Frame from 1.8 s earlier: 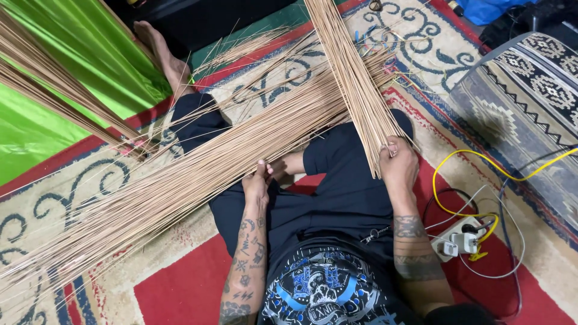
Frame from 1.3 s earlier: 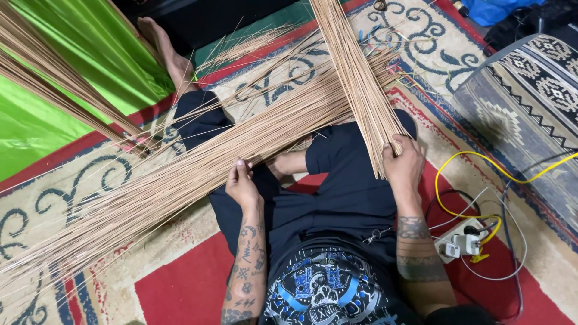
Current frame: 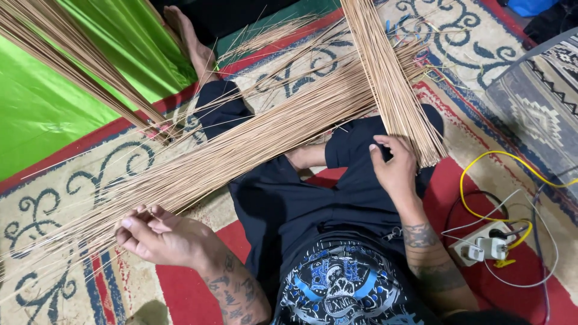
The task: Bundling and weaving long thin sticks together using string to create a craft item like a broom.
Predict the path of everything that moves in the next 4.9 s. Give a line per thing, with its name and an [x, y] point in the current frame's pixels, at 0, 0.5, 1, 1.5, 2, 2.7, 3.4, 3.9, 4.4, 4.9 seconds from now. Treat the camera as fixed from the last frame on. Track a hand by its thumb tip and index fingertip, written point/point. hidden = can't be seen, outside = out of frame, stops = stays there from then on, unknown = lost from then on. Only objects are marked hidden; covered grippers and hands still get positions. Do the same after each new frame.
single thin stick: [149, 215] [308, 167] [288, 158] [259, 160] [241, 168] [197, 143] hidden hidden hidden hidden
left hand: [121, 222]/[125, 221] [291, 164]/[282, 159] [210, 173]/[211, 172] [198, 171]/[195, 165] [186, 173]/[186, 167] [243, 143]/[243, 139] [288, 150]/[280, 140] [279, 166]/[279, 164] [275, 164]/[274, 162] [313, 157]/[309, 150]
right hand: [375, 150]/[377, 141] [337, 174]/[330, 156] [414, 130]/[405, 130] [445, 127]/[442, 120] [455, 134]/[467, 130] [404, 154]/[403, 148] [412, 149]/[402, 136] [418, 135]/[417, 122] [404, 129]/[404, 119] [345, 144]/[346, 139]

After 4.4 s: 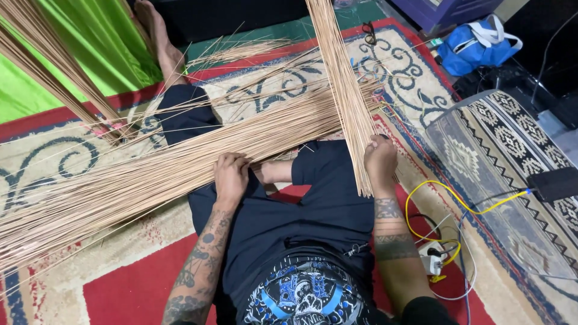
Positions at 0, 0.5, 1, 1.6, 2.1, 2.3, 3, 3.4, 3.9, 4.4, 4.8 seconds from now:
single thin stick: hidden hidden hidden hidden hidden hidden hidden hidden [225, 180] [306, 138] [414, 166]
left hand: [249, 166]/[249, 164] [294, 160]/[290, 153] [306, 145]/[306, 133] [346, 116]/[355, 50] [291, 143]/[278, 115] [253, 168]/[246, 151] [205, 160]/[210, 155] [206, 166]/[211, 158] [180, 212]/[179, 206] [161, 206]/[164, 198] [285, 195]/[286, 186]
right hand: [371, 145]/[371, 137] [327, 150]/[327, 145] [301, 148]/[300, 127] [474, 147]/[407, 59] [297, 114]/[277, 111] [272, 158]/[269, 165] [277, 166]/[270, 173] [261, 171]/[252, 171] [255, 150]/[245, 164] [328, 122]/[314, 126] [306, 172]/[297, 179]

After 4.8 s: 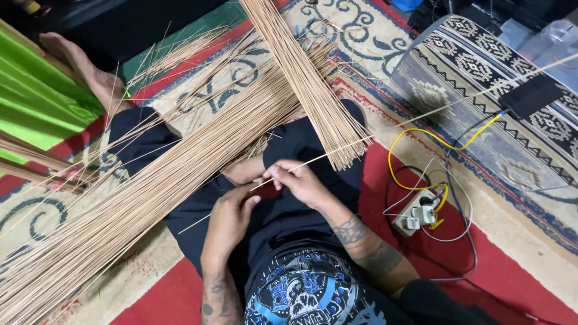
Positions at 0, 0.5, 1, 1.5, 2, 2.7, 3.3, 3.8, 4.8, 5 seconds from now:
single thin stick: [379, 134] [377, 171] [240, 182] [242, 179] [209, 194] [141, 215] [126, 222] [156, 217] [117, 110] hidden
left hand: [255, 199]/[256, 189] [208, 194]/[203, 181] [149, 211]/[155, 204] [181, 198]/[189, 194] [198, 195]/[201, 189] [177, 201]/[178, 196] [149, 210]/[151, 205] [215, 188]/[217, 181] [202, 163]/[207, 158] [217, 173]/[212, 166]
right hand: [271, 169]/[265, 178] [280, 164]/[271, 172] [286, 160]/[275, 164] [290, 158]/[279, 158] [286, 161]/[274, 162] [295, 152]/[289, 149] [310, 144]/[312, 140] [296, 149]/[296, 142] [295, 158]/[287, 154] [330, 135]/[325, 129]

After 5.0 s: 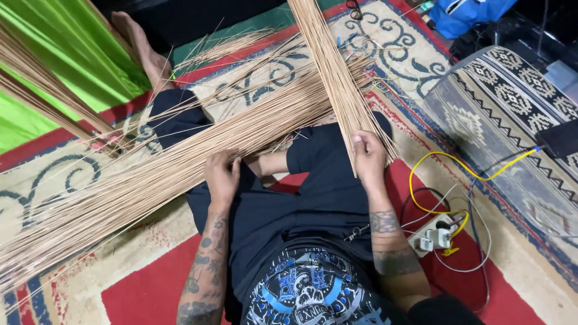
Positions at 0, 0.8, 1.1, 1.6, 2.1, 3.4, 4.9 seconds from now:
small bundle of thin sticks: [338, 81] [338, 81] [338, 81] [338, 81] [338, 81] [330, 86] [309, 51]
left hand: [240, 161]/[237, 154] [224, 166]/[230, 163] [193, 174]/[199, 168] [141, 184]/[145, 176] [147, 175]/[151, 169] [215, 137]/[220, 131] [214, 148]/[218, 141]
right hand: [355, 140]/[351, 133] [360, 140]/[367, 132] [362, 141]/[365, 136] [358, 139]/[357, 135] [322, 137]/[320, 132] [325, 126]/[357, 97] [330, 104]/[338, 89]

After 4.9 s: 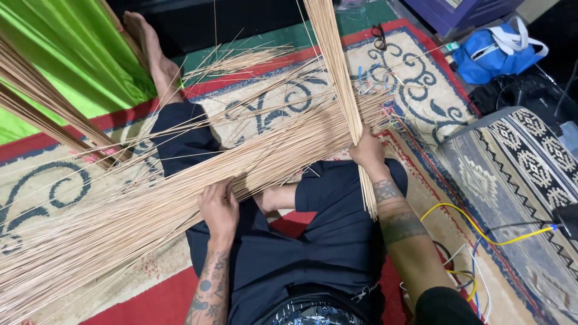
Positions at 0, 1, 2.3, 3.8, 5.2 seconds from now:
small bundle of thin sticks: [343, 95] [370, 95] [353, 85] [368, 98] [368, 98]
single thin stick: hidden hidden hidden [353, 216] [339, 226]
left hand: [230, 185]/[235, 179] [227, 190]/[232, 183] [223, 186]/[228, 181] [295, 214]/[289, 208] [278, 222]/[285, 211]
right hand: [353, 144]/[362, 128] [371, 139]/[377, 130] [353, 143]/[372, 125] [320, 211]/[309, 210] [317, 221]/[308, 221]

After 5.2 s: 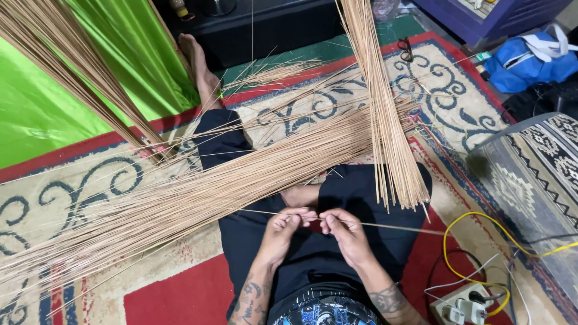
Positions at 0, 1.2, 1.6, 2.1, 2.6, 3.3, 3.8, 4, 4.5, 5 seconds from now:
small bundle of thin sticks: [382, 99] [382, 99] [382, 99] [373, 101] [361, 103] [311, 136] [306, 122] [301, 133] [335, 155] [314, 147]
single thin stick: [352, 222] [166, 181] [395, 89] hidden hidden hidden hidden hidden hidden hidden
left hand: [294, 216]/[301, 207] [249, 193]/[254, 194] [266, 188]/[259, 179] [272, 200]/[265, 188] [272, 191]/[266, 182] [342, 192]/[327, 182] [326, 140]/[312, 137] [321, 144]/[312, 146] [337, 133]/[334, 130] [318, 130]/[311, 124]
right hand: [331, 217]/[323, 217] [338, 209]/[332, 199] [400, 188]/[396, 179] [375, 156]/[408, 142] [360, 156]/[365, 145] [323, 233]/[333, 222] [320, 208]/[325, 188] [315, 209]/[321, 187] [418, 218]/[419, 192] [365, 151]/[363, 145]

